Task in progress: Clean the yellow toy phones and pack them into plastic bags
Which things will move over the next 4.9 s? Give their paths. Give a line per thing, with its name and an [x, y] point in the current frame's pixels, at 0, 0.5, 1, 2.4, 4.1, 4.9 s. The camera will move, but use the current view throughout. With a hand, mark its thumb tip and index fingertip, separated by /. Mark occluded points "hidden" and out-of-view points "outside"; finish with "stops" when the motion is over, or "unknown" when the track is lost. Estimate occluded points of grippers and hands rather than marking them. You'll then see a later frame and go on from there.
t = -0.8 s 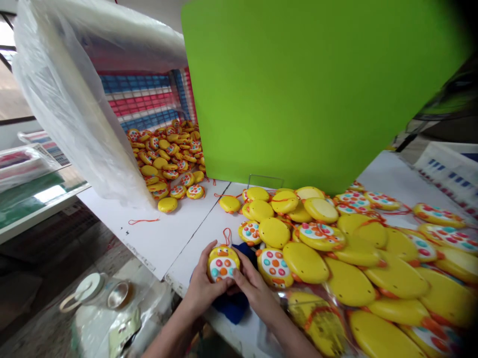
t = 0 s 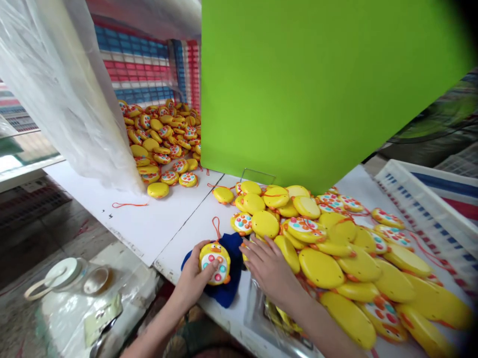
yellow duck toy phone: [214, 263] [222, 265] [213, 260] [213, 260] [218, 274] [215, 276]
left hand: [217, 259]/[212, 244] [225, 254]/[229, 245] [252, 252]/[251, 250] [261, 277]/[267, 267] [224, 290]/[210, 275] [207, 284]/[210, 272]
right hand: [246, 259]/[239, 250] [247, 269]/[241, 254] [259, 250]/[255, 236] [253, 258]/[244, 244] [244, 257]/[242, 252] [243, 260]/[240, 255]

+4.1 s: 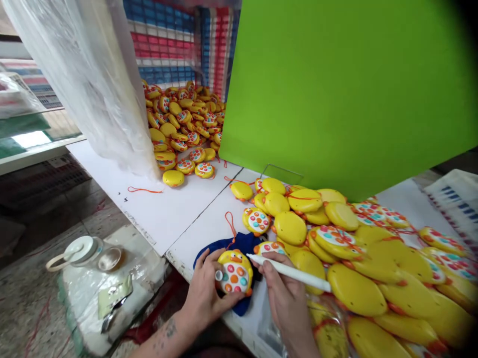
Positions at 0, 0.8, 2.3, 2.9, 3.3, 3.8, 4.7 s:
yellow duck toy phone: [234, 274] [231, 277] [234, 284] stops
white marker pen: [290, 271] [283, 274] stops
small white marker cap: [219, 275] [215, 271] [225, 281] stops
left hand: [240, 293]/[226, 275] [223, 283]/[227, 272] [237, 304]/[231, 278] stops
right hand: [268, 262]/[265, 256] [265, 265]/[261, 259] [259, 268]/[255, 272] stops

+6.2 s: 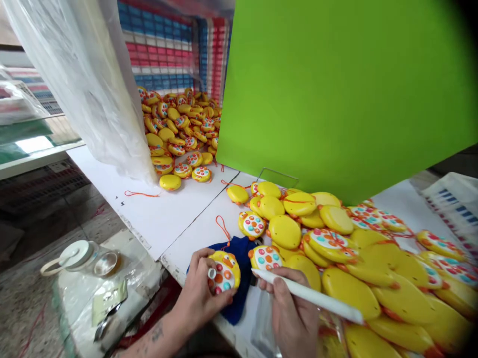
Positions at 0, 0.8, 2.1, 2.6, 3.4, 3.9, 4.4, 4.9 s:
yellow duck toy phone: [223, 272] [222, 217] stops
yellow duck toy phone: hidden hidden hidden [203, 151] [213, 251] [214, 264] [215, 265] [216, 252]
white marker pen: [306, 293] [298, 295] [234, 241] stops
small white marker cap: [211, 273] [236, 266] [196, 241] stops
left hand: [226, 284]/[217, 268] [230, 269]/[238, 272] [208, 162]/[204, 154] [213, 157]/[211, 153] [213, 262]/[205, 234] [218, 282]/[209, 240] [215, 268]/[208, 234] [222, 265]/[212, 227]

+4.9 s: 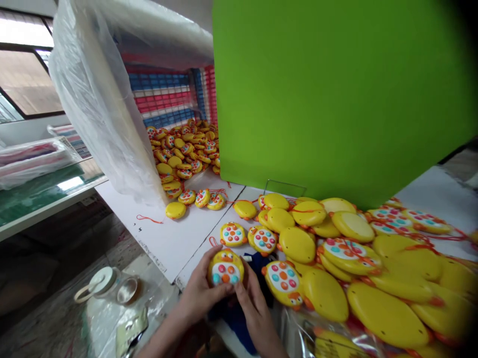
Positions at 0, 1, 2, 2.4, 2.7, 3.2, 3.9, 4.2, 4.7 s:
yellow duck toy phone: [226, 271] [248, 216] stops
yellow duck toy phone: [202, 198] [222, 235] [232, 283] [232, 282] [231, 283] [230, 285] [234, 284] [230, 270] [307, 218]
left hand: [233, 284]/[221, 246] [218, 242]/[217, 222] [230, 274]/[229, 258] [237, 302]/[226, 254] [228, 274]/[227, 259] [228, 277]/[226, 257] [237, 301]/[229, 256] [240, 282]/[221, 244] [239, 201]/[242, 189]
right hand: [241, 281]/[241, 261] [228, 293]/[240, 260] [248, 281]/[243, 261] [250, 279]/[243, 261] [241, 285]/[240, 262] [246, 284]/[241, 262] [240, 283]/[236, 269] [246, 280]/[247, 260] [243, 277]/[239, 260]

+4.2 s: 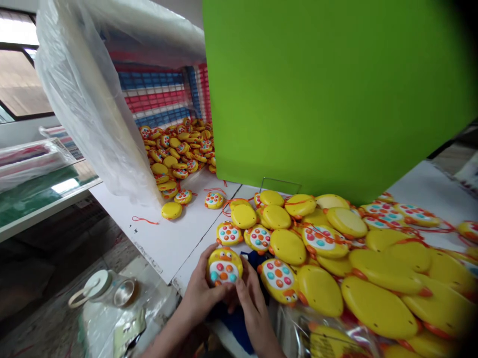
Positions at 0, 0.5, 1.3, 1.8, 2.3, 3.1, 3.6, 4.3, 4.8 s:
yellow duck toy phone: [225, 270] [304, 215] stops
yellow duck toy phone: [214, 200] [214, 200] [243, 268] [227, 276] [225, 279] [229, 280] [230, 281] [232, 283] [255, 214]
left hand: [235, 281]/[216, 244] [234, 200]/[237, 188] [238, 285]/[240, 258] [235, 299]/[221, 250] [223, 271]/[222, 253] [222, 268]/[225, 255] [233, 292]/[223, 249] [227, 279]/[226, 252] [268, 242]/[250, 197]

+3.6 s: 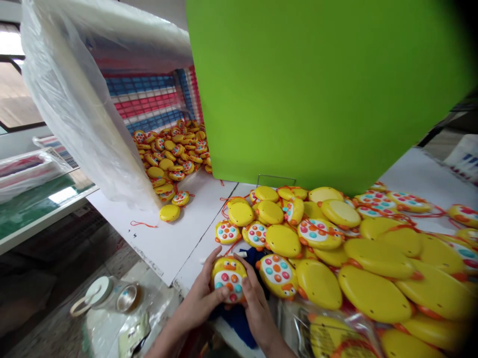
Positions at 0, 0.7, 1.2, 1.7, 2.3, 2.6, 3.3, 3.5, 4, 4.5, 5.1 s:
yellow duck toy phone: [229, 279] [231, 281] [251, 212] [283, 221] stops
yellow duck toy phone: [170, 213] [170, 213] [170, 213] [169, 212] [225, 279] [227, 274] [224, 276] [228, 281] [229, 280] [227, 285] [227, 284]
left hand: [231, 290]/[221, 248] [225, 277]/[224, 251] [263, 238]/[243, 195] [180, 214]/[175, 205] [224, 271]/[222, 252] [223, 270]/[217, 250] [231, 292]/[215, 245] [236, 313]/[220, 248] [240, 303]/[222, 250] [224, 282]/[221, 253] [236, 308]/[222, 256]
right hand: [245, 275]/[238, 257] [236, 275]/[235, 261] [239, 273]/[243, 252] [234, 276]/[225, 265] [238, 275]/[232, 263] [240, 275]/[237, 260] [243, 271]/[236, 257] [235, 277]/[233, 262] [241, 274]/[236, 261] [243, 276]/[233, 263] [234, 277]/[231, 266]

